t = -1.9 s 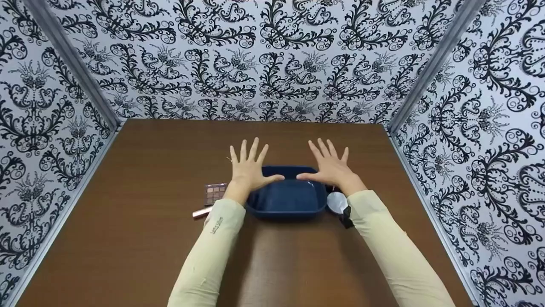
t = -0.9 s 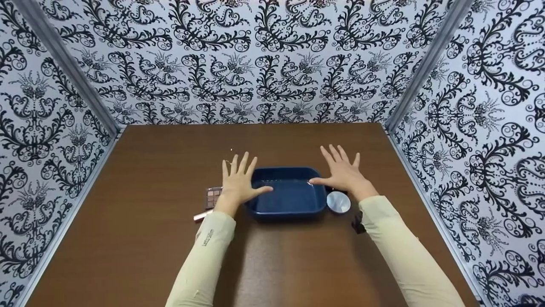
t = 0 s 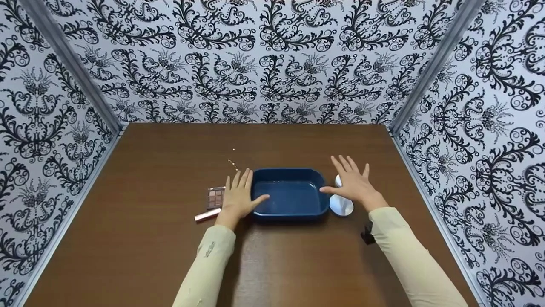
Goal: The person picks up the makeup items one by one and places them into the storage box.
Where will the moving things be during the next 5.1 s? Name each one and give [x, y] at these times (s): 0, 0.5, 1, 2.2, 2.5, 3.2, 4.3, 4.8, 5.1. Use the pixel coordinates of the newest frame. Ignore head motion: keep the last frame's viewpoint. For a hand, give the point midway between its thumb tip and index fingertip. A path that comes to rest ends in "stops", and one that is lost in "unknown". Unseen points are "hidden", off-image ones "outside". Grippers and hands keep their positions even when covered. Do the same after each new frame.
small white round jar: [340, 182] [340, 182] [340, 182] [342, 181] [342, 181] [341, 181] [342, 178] [340, 171] [337, 168]
right hand: [328, 175] [329, 178] [331, 185] [345, 183] [346, 187] [344, 186] [344, 180] [342, 173] [339, 170]

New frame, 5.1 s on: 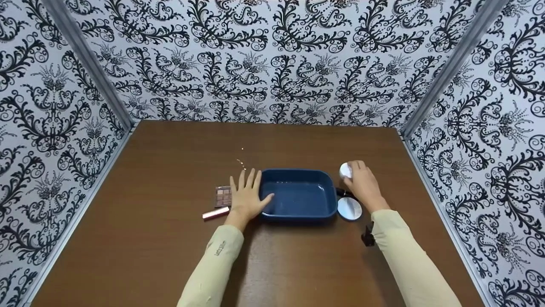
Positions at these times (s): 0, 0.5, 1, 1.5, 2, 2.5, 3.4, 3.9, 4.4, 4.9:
small white round jar: [347, 171] [341, 169] [333, 167] [324, 167] [315, 169] [309, 171] [296, 176] [289, 178] [283, 181] [278, 186]
right hand: [349, 173] [343, 171] [334, 170] [325, 171] [315, 172] [309, 173] [296, 179] [289, 182] [283, 185] [278, 189]

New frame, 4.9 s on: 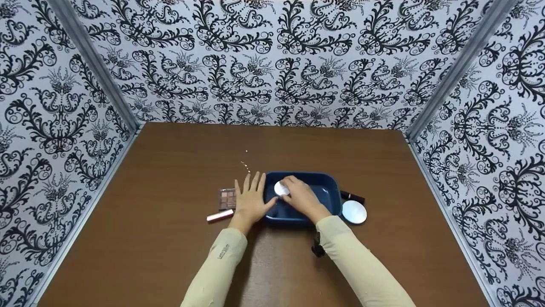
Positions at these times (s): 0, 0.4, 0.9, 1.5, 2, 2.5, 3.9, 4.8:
right hand: [282, 192] [281, 195] [279, 195] [281, 192] [284, 191] [288, 191] [317, 181] [340, 184]

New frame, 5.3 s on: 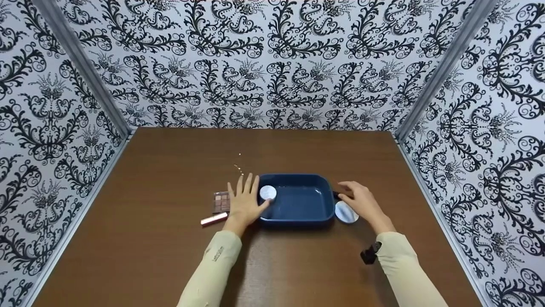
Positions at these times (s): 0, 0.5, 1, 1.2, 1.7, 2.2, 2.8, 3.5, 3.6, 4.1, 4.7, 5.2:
right hand: [341, 192] [346, 199] [347, 203] [348, 205] [346, 208] stops

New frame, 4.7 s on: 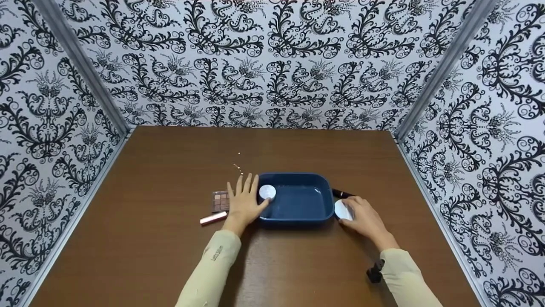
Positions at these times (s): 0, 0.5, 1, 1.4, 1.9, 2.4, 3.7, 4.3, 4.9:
round mirrored compact: [344, 210] [345, 208] [347, 205] [348, 202] [350, 198] [348, 194] [341, 187] [336, 186] [329, 185]
right hand: [343, 213] [344, 210] [346, 207] [347, 205] [349, 201] [347, 196] [341, 190] [335, 189] [328, 188]

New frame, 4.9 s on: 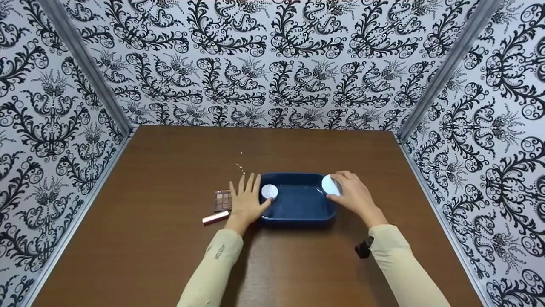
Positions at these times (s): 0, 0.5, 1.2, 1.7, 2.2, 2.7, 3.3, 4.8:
round mirrored compact: [331, 185] [322, 184] [309, 185] [300, 189] [293, 192] [289, 196] stops
right hand: [330, 188] [320, 186] [307, 189] [299, 193] [292, 196] [288, 200] [287, 199] [328, 176]

